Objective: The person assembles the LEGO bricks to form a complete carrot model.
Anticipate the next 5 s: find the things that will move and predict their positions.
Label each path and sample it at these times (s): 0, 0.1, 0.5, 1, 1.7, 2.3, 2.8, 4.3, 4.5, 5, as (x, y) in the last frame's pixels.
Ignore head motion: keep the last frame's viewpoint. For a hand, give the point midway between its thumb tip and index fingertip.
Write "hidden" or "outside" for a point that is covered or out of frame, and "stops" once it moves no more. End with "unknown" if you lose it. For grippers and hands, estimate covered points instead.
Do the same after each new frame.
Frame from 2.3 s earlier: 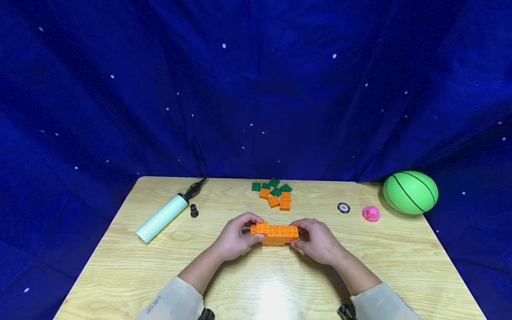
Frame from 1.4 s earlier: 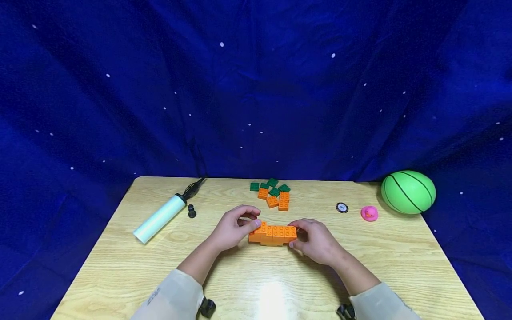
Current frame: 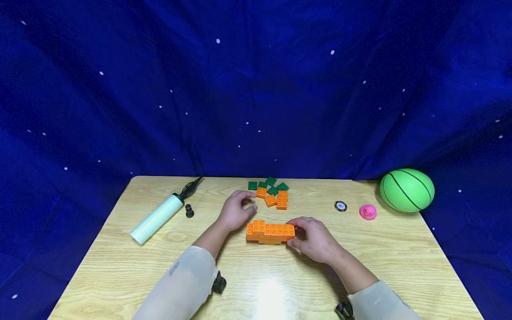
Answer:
orange square LEGO brick: (262, 192) (262, 192) (262, 192) (261, 193) (259, 198) (257, 201) (255, 201) (258, 205) (261, 207) (268, 216)
left hand: (259, 199) (260, 199) (262, 195) (264, 194) (261, 200) (260, 201) (259, 200) (262, 203) (265, 205) (272, 214)

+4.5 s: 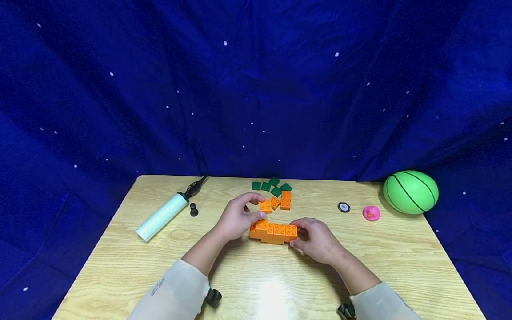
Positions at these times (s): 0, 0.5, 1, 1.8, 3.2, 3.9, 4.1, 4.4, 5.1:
orange square LEGO brick: (265, 206) (271, 216) (273, 221) (273, 226) stops
left hand: (268, 205) (275, 214) (277, 220) (277, 224) (278, 224) (278, 224) (276, 223) (273, 221) (269, 206)

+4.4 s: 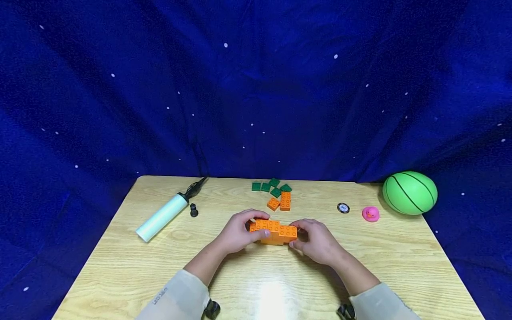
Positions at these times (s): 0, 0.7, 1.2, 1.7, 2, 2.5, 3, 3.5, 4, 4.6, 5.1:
orange square LEGO brick: (273, 204) (273, 204) (273, 204) (273, 204) (273, 204) (273, 203) (272, 206) (270, 206) (270, 205) (274, 207) (282, 216)
left hand: (273, 222) (269, 206) (270, 202) (271, 202) (273, 201) (276, 201) (275, 204) (273, 203) (273, 203) (277, 204) (286, 215)

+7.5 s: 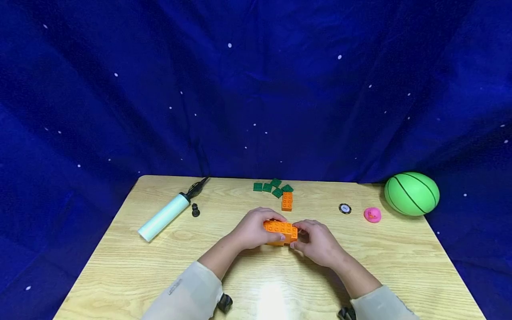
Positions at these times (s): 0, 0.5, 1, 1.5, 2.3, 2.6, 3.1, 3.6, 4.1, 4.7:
orange square LEGO brick: (287, 205) (287, 205) (287, 205) (287, 205) (287, 205) (287, 205) (287, 205) (289, 214) (291, 216) (294, 217)
left hand: (288, 226) (270, 226) (261, 230) stops
right hand: (293, 232) (293, 231) (292, 230) (295, 230) (293, 213) (291, 208) (290, 208) (293, 213) stops

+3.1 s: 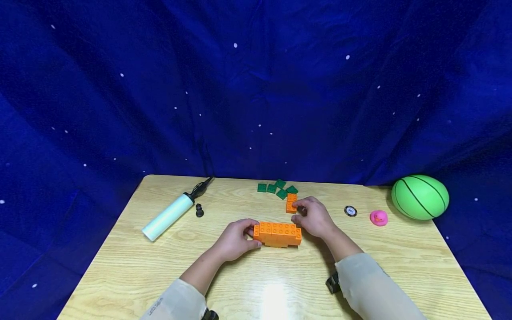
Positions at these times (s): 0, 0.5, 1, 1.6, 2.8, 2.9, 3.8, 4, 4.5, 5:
orange square LEGO brick: (291, 207) (294, 215) (296, 218) (299, 219) (289, 220) (288, 221) (287, 226) stops
right hand: (294, 210) (297, 215) (299, 218) (300, 218) (291, 217) (290, 218) (288, 222) stops

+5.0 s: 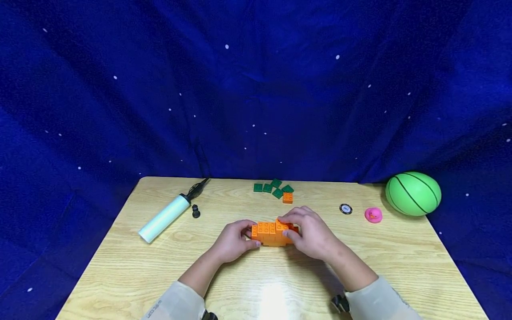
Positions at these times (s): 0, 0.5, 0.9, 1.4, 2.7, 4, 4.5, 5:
right hand: (282, 222) (283, 222) (283, 222) (287, 210) (288, 196) (290, 200) stops

